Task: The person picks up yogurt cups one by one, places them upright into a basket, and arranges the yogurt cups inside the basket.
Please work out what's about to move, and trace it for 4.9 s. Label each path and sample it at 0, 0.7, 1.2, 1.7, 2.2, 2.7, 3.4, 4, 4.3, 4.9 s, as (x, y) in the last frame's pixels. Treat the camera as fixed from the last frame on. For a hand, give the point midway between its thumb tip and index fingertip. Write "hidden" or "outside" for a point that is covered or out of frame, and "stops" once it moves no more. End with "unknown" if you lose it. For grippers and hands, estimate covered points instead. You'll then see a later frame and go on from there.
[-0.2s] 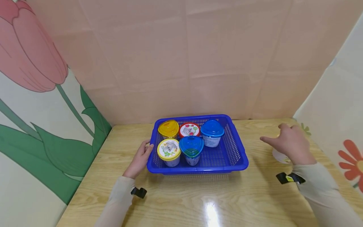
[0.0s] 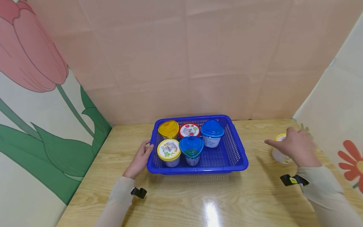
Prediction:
yogurt cup with round yellow-rimmed lid: (286, 149) (287, 149) (287, 148) (287, 148) (286, 148) (284, 146) (278, 140) (275, 136) (272, 134) (261, 131)
right hand: (285, 138) (296, 147) (299, 147) (299, 146) (299, 147) (297, 145) (291, 141) (288, 138) (284, 136) (272, 130)

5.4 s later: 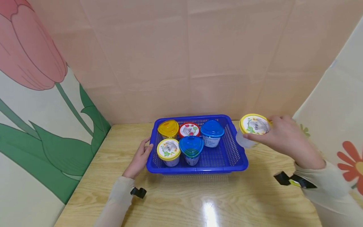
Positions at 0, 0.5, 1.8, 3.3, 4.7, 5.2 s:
yogurt cup with round yellow-rimmed lid: (253, 130) (246, 132) (232, 137) (220, 147) (217, 152) (217, 152)
right hand: (263, 130) (256, 131) (240, 136) (228, 145) (224, 151) (223, 151)

